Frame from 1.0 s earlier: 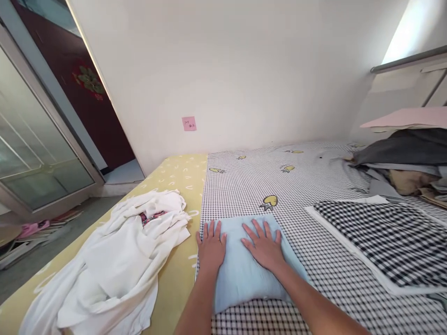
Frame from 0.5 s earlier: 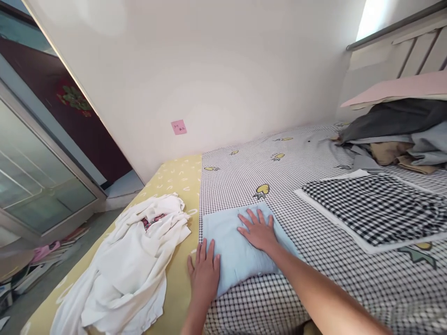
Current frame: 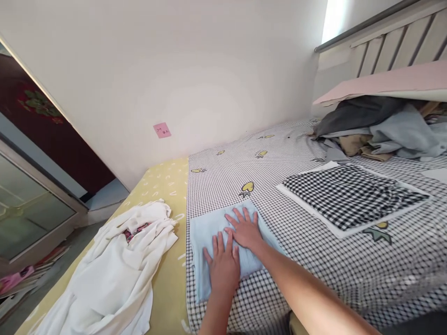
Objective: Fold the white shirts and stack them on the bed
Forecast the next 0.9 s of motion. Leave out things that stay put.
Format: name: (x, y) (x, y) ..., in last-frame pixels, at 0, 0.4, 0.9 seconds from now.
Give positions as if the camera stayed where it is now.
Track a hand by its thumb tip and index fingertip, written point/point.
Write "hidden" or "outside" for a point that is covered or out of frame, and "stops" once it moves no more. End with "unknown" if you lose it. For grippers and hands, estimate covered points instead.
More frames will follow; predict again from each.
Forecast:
right hand: (226, 226)/(227, 215) (229, 231)/(227, 217) (270, 244)/(266, 227)

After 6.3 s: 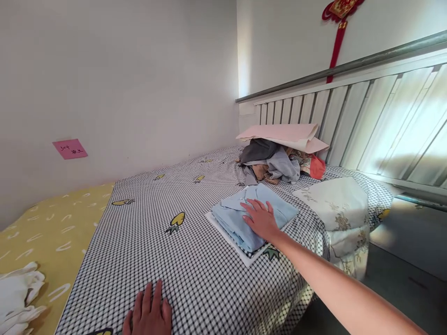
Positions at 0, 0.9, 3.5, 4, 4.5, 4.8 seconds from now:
light blue folded shirt: (253, 214) (263, 222) stops
white short-sleeved shirt: hidden hidden outside outside outside (183, 308)
left hand: (162, 303)/(158, 284) (164, 307)/(161, 286) outside outside outside outside
right hand: (244, 217)/(239, 208) (208, 271)/(195, 256) (176, 334)/(171, 309) outside (179, 273)/(173, 268) (199, 283)/(206, 262)

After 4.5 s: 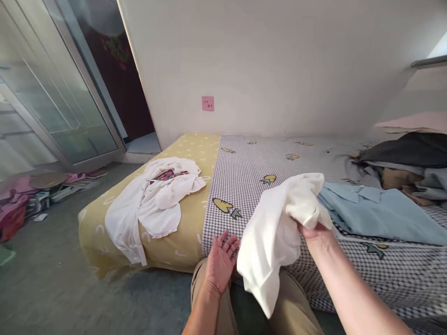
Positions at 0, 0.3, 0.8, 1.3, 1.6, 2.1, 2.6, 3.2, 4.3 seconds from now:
white short-sleeved shirt: (276, 228) (279, 215) (284, 209) (273, 235) (275, 241) (280, 242) (284, 237) (283, 239) (284, 243)
left hand: (215, 234)/(227, 232) (236, 244)/(243, 241) (250, 248)/(256, 247) (241, 244)/(248, 243) (231, 246)/(245, 245) (251, 260)/(257, 256) (254, 259)/(264, 260) (258, 262)/(263, 258) (250, 260)/(251, 256)
right hand: (300, 191)/(289, 189) (289, 213)/(294, 207) (271, 233)/(265, 225) (283, 268)/(279, 258) (296, 263)/(286, 259) (290, 266)/(284, 259) (291, 264)/(283, 258) (290, 264)/(283, 259) (322, 264)/(303, 265)

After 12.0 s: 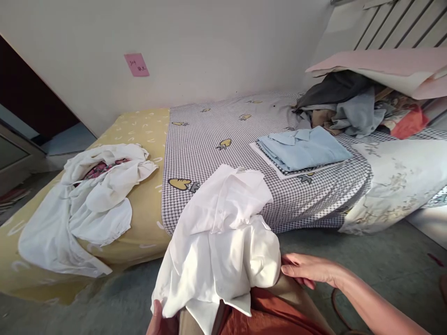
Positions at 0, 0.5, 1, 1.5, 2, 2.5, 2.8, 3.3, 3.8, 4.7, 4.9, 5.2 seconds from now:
white short-sleeved shirt: (218, 242) (221, 240) (223, 242) (221, 242) (222, 241) (223, 240) (218, 192) (218, 192) (220, 191) (229, 212) (226, 208) (226, 208)
right hand: (281, 267)/(285, 270) (282, 227)/(278, 232) (274, 245)/(270, 249) (268, 235)/(268, 245) unknown

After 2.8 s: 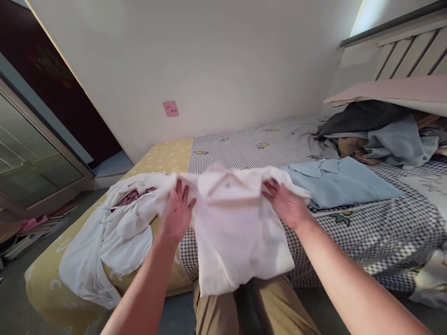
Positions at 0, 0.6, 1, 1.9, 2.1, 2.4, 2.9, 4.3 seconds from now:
white short-sleeved shirt: (237, 225) (237, 224) (240, 222) (249, 249) (246, 244) (246, 244) (246, 244) (244, 230)
left hand: (171, 191)/(177, 181) (207, 232)/(205, 221) (206, 252)/(218, 232) (196, 303)/(187, 318) unknown
right hand: (280, 183)/(267, 177) (260, 205)/(257, 204) (273, 245)/(279, 240) (313, 253)/(314, 242) (310, 242)/(309, 225) (242, 231)/(235, 217) (266, 204)/(266, 196) (286, 205)/(290, 200)

